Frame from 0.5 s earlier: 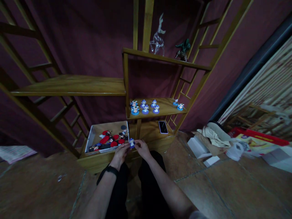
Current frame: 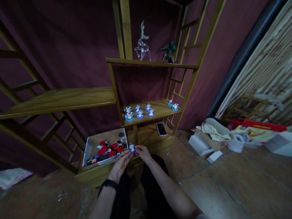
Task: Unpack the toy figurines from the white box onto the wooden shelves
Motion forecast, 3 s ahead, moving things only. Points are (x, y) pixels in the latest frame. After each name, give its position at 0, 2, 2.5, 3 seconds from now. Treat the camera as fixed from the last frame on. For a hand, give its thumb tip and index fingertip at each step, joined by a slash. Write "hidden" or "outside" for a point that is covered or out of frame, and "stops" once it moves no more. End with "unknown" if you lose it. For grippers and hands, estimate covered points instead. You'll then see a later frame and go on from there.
purple and white duck figurine: (132, 148) (164, 102) (163, 103) (164, 104)
right hand: (136, 149)/(133, 148) (164, 103)/(163, 99) (163, 103)/(163, 102) (164, 98)/(163, 95)

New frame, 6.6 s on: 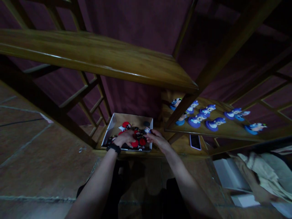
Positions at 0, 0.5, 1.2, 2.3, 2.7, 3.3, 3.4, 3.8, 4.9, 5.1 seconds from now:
round purple figurine base: hidden hidden (135, 131) (145, 129) stops

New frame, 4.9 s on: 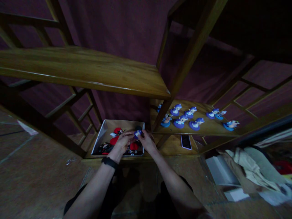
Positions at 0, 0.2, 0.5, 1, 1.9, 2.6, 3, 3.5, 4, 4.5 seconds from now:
purple and white duck figurine: (138, 133) (139, 132) (137, 134) (132, 131) (142, 159) (145, 163) stops
round purple figurine base: (136, 136) (137, 135) (135, 137) (133, 136) (142, 166) (145, 170) (145, 169) (144, 169) stops
left hand: (135, 136)/(135, 133) (137, 135)/(136, 133) (135, 138)/(134, 135) (131, 136)/(130, 133) (140, 163)/(139, 161) (143, 166)/(143, 164) stops
right hand: (139, 136)/(139, 133) (139, 135)/(138, 133) (137, 137)/(136, 134) (138, 135)/(138, 130) (145, 164)/(143, 159) (149, 167)/(148, 163) (147, 166)/(148, 162) stops

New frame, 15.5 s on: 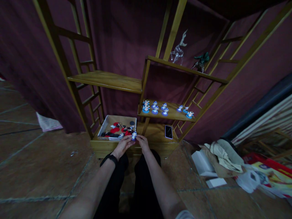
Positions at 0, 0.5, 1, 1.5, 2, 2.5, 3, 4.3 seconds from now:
purple and white duck figurine: (134, 135) (135, 135) (135, 136) (135, 136) (134, 136) (139, 139) stops
round purple figurine base: (133, 139) (134, 140) (134, 141) (135, 141) (134, 141) (138, 143) (137, 143) (136, 142)

